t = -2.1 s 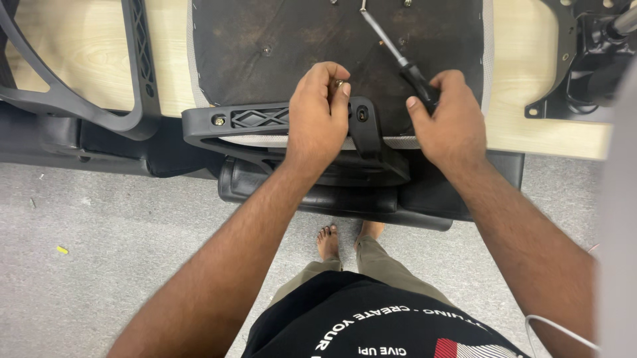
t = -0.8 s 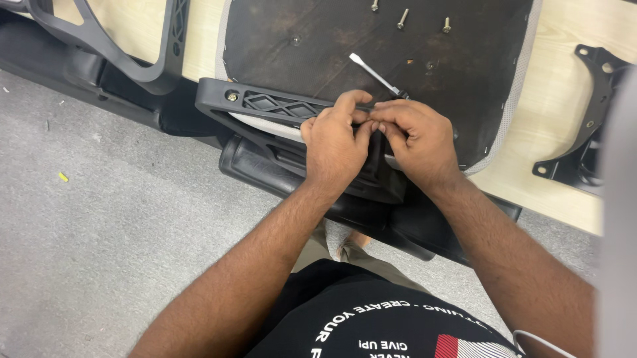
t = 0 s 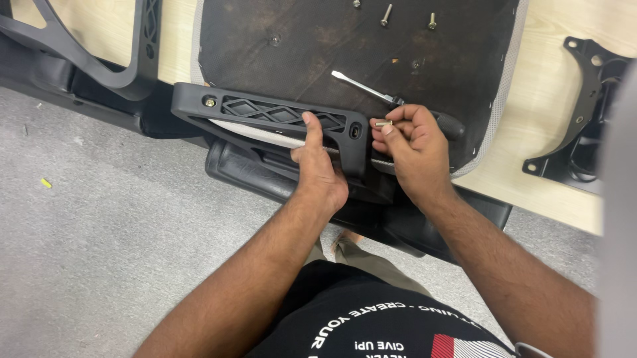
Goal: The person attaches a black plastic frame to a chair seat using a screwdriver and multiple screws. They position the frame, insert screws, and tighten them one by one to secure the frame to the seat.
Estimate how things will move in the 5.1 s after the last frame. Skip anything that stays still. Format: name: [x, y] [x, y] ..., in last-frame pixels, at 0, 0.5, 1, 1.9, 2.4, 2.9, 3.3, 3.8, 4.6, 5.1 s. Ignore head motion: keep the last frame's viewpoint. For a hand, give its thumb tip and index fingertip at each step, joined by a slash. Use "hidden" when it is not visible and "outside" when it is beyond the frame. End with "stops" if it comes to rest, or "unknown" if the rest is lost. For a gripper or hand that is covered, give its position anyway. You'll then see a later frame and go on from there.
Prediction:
brass-coloured screw: [384, 123] [382, 128] [387, 124] [383, 118] [379, 121] [372, 125] [361, 122] [357, 127] hidden hidden
left hand: [309, 117]/[297, 152] [351, 148]/[336, 144] [328, 140]/[308, 140] [354, 179]/[305, 141] [364, 180]/[298, 140] [362, 173]/[301, 135] [364, 173]/[298, 139] [366, 174]/[296, 145] [368, 175]/[304, 142] [374, 178]/[307, 151]
right hand: [389, 123]/[388, 117] [384, 130]/[382, 124] [390, 124]/[388, 119] [385, 120]/[383, 114] [381, 124]/[380, 118] [375, 124]/[373, 116] [361, 127]/[361, 119] [358, 133]/[358, 126] [356, 133]/[359, 129] [362, 129]/[367, 126]

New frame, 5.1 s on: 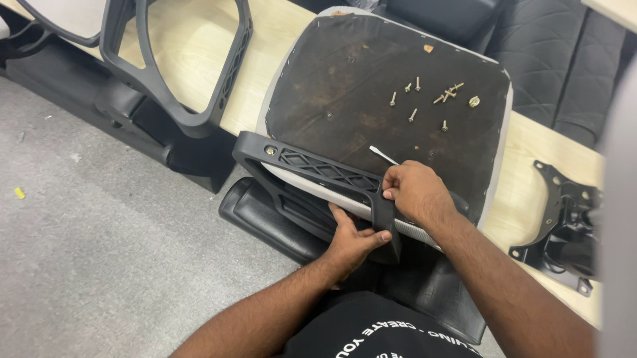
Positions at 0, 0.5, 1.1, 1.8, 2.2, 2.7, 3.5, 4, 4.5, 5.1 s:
black-handled flathead screwdriver: [396, 164] [396, 164] [396, 164] [396, 164] [430, 178] [442, 190] [463, 190] [451, 184] [449, 184] [444, 183]
black plastic armrest frame: [320, 187] [322, 190] [315, 185] [317, 184] [316, 183] [320, 182] [316, 174] stops
left hand: [388, 234]/[329, 201] [379, 211]/[320, 198] [384, 190]/[382, 184] [388, 193]/[386, 178] [386, 197]/[385, 180] [388, 191]/[387, 176] [384, 184]/[380, 171] stops
right hand: [385, 193]/[389, 192] [390, 197]/[401, 193] [389, 193]/[400, 187] [392, 191]/[400, 195] [428, 190]/[443, 173] [452, 211]/[467, 194] [467, 175]/[510, 137] [449, 160]/[486, 129] [446, 158]/[479, 126] [447, 155]/[462, 129]

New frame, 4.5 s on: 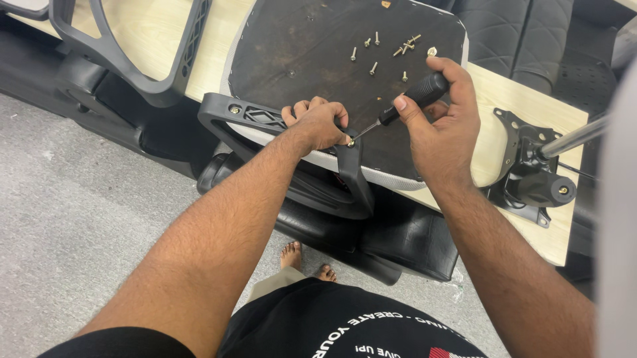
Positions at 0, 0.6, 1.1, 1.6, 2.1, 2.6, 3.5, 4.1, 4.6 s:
black-handled flathead screwdriver: [397, 110] [392, 110] [377, 121] [372, 119] [362, 123] [366, 127] [375, 121] [379, 124] [367, 134]
left hand: [350, 146]/[347, 133] [350, 144]/[346, 133] [351, 145]/[345, 134] [347, 159]/[350, 144] stops
right hand: [402, 100]/[429, 62] [403, 96]/[413, 68] [377, 101]/[389, 86] [364, 123]/[372, 98] [381, 101]/[366, 91] [366, 101]/[373, 80] [388, 110]/[382, 83] [361, 115]/[375, 100] [375, 132]/[364, 107]

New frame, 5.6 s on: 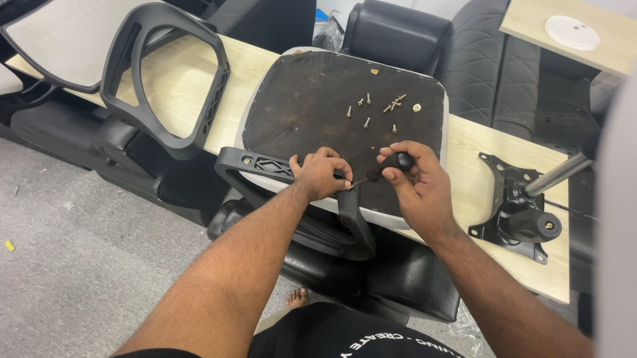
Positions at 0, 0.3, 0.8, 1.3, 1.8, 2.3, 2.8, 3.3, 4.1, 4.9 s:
right hand: [385, 171]/[393, 149] [389, 169]/[397, 147] [394, 163]/[399, 143] [392, 164]/[400, 143] [388, 165]/[385, 136] [372, 160]/[388, 144] [391, 154]/[411, 143] [395, 148]/[411, 145] [388, 137]/[398, 124] [384, 158]/[383, 145]

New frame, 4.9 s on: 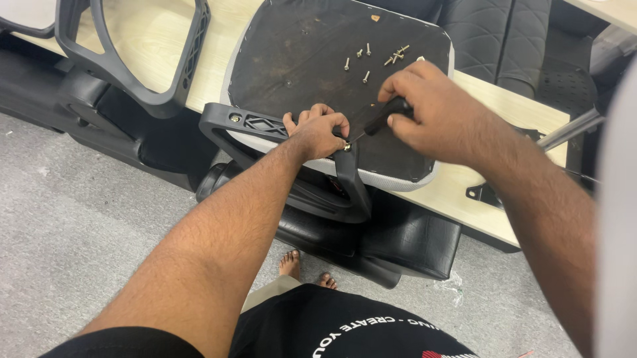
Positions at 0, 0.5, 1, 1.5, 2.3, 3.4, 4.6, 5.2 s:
black-handled flathead screwdriver: [379, 120] [375, 129] [374, 138] [372, 137] [361, 136] [346, 132] [340, 131] [350, 125]
right hand: [387, 116]/[387, 102] [380, 110]/[408, 112] [385, 129]/[399, 120] [383, 141]/[385, 117] [378, 143]/[386, 125] [352, 119]/[379, 120] [341, 127]/[368, 126] [353, 116]/[377, 112]

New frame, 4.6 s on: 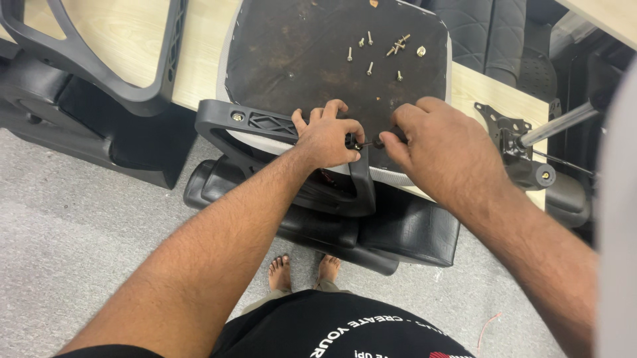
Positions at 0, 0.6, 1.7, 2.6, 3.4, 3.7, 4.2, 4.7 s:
black-handled flathead screwdriver: [381, 141] [391, 135] [413, 138] [413, 126] [412, 133] [417, 125] [432, 134] [436, 156]
black plastic armrest frame: [287, 146] [287, 147] [285, 150] [291, 157] [294, 153] [294, 153] [297, 154] [299, 156]
right hand: [385, 138]/[410, 135] [398, 126]/[418, 121] [426, 148]/[430, 131] [428, 113]/[445, 116] [427, 118]/[436, 112] [427, 99]/[436, 104] [453, 129]/[448, 115] [452, 165]/[449, 142]

